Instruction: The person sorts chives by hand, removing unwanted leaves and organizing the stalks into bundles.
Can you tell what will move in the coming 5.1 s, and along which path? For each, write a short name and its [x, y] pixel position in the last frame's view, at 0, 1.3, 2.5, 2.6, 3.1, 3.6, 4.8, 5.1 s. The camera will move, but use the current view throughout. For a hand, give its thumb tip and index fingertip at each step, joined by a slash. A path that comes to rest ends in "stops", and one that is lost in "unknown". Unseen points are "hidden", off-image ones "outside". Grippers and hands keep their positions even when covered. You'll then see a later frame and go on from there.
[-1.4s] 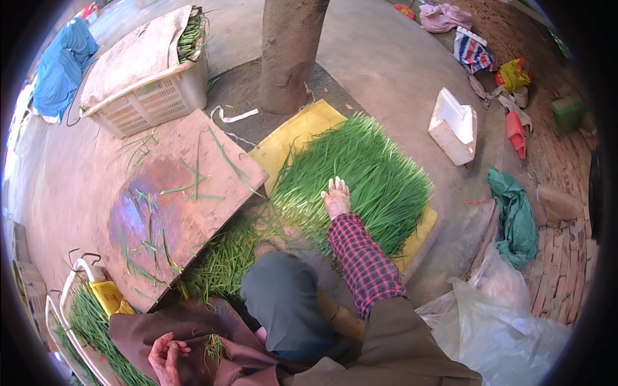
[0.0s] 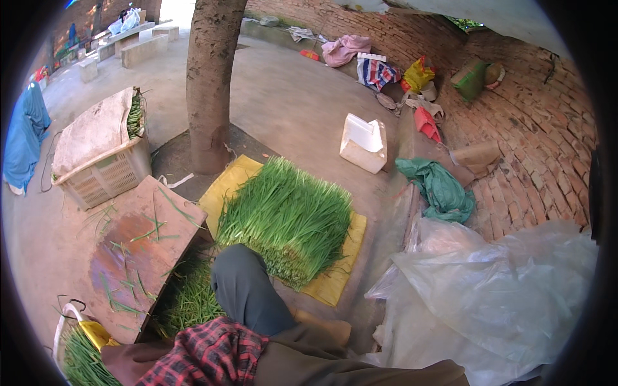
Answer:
bunch of green chives: hidden hidden hidden hidden [85, 357] [79, 377] [137, 288] [140, 285]
left hand: [159, 353]/[160, 349] [164, 358]/[163, 353] outside [102, 369]/[89, 374] [98, 369]/[91, 370] unknown
right hand: outside [95, 385]/outside [201, 325]/[203, 328] [201, 321]/[202, 324] [207, 316]/[209, 320] [94, 324]/[112, 345] [161, 301]/[165, 296] [168, 303]/[170, 293]

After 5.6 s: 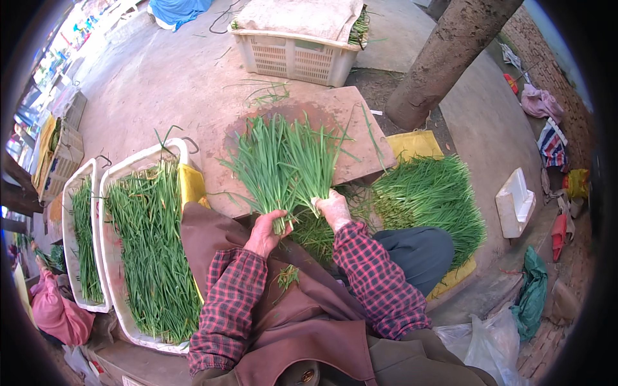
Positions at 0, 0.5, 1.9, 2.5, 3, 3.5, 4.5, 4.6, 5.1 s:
bunch of green chives: [267, 174] [265, 173] [279, 147] [246, 128] [213, 149] [218, 192] [220, 207] [219, 208] [213, 212]
small bunch of green chives: [314, 166] [310, 161] [324, 145] stops
left hand: [284, 212]/[285, 211] [284, 212]/[282, 210] [291, 236]/[267, 190] [267, 160]/[245, 132] [223, 137]/[225, 138] [184, 163]/[191, 164] [188, 177]/[196, 177] [186, 176]/[194, 176] [190, 176]/[199, 179]
right hand: [312, 200]/[318, 194] [309, 200]/[327, 185] [270, 202]/[268, 187] [249, 166]/[244, 155] [282, 165]/[288, 136] [286, 206]/[280, 201] [274, 218]/[266, 208] [282, 210]/[271, 207] [303, 192]/[299, 175]

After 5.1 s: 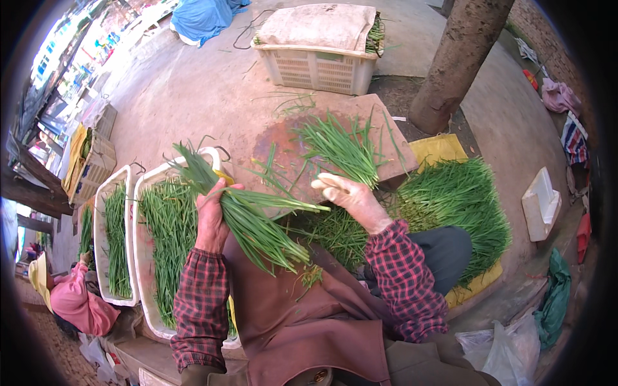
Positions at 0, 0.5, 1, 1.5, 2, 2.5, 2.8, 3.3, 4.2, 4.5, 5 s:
bunch of green chives: [243, 212] [241, 208] [248, 206] [259, 215] [253, 212] [260, 212] [255, 212] [255, 211] [252, 204] stops
left hand: [222, 179]/[231, 182] [213, 179]/[222, 178] [217, 178]/[227, 176] [236, 187]/[243, 187] [222, 187]/[232, 185] [231, 188]/[237, 187] [224, 188]/[230, 188] [224, 185]/[230, 185] [216, 185]/[221, 184] [213, 186]/[217, 186] [215, 179]/[222, 181]
right hand: [325, 193]/[323, 178] [351, 204]/[349, 202] [307, 235]/[305, 215] [321, 193]/[312, 194] [309, 226]/[314, 206] [311, 193]/[307, 195] [322, 200]/[314, 199] [308, 203]/[301, 202] [290, 214]/[293, 216] [297, 255]/[296, 258] [306, 204]/[310, 205]

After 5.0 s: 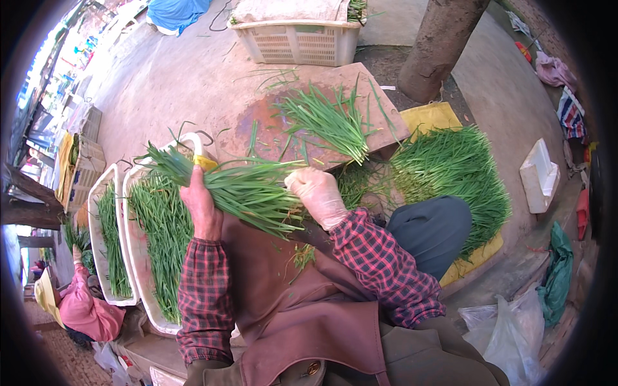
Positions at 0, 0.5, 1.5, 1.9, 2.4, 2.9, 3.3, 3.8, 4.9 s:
bunch of green chives: [235, 189] [231, 191] [227, 186] [221, 187] [226, 189] [219, 185] [226, 186] [220, 186] [222, 189]
left hand: [194, 166]/[202, 167] [187, 172]/[194, 172] [184, 175]/[192, 174] [180, 175]/[187, 172] [189, 176]/[197, 174] [178, 178]/[184, 175] [183, 178]/[189, 175] [179, 181]/[187, 177] [184, 184]/[193, 177]
right hand: [290, 182]/[294, 183] [302, 178]/[301, 173] [290, 197]/[296, 197] [294, 206]/[293, 195] [268, 214]/[261, 199] [319, 202]/[324, 200] [308, 171]/[310, 176] [290, 204]/[286, 202] [286, 203]/[288, 198]

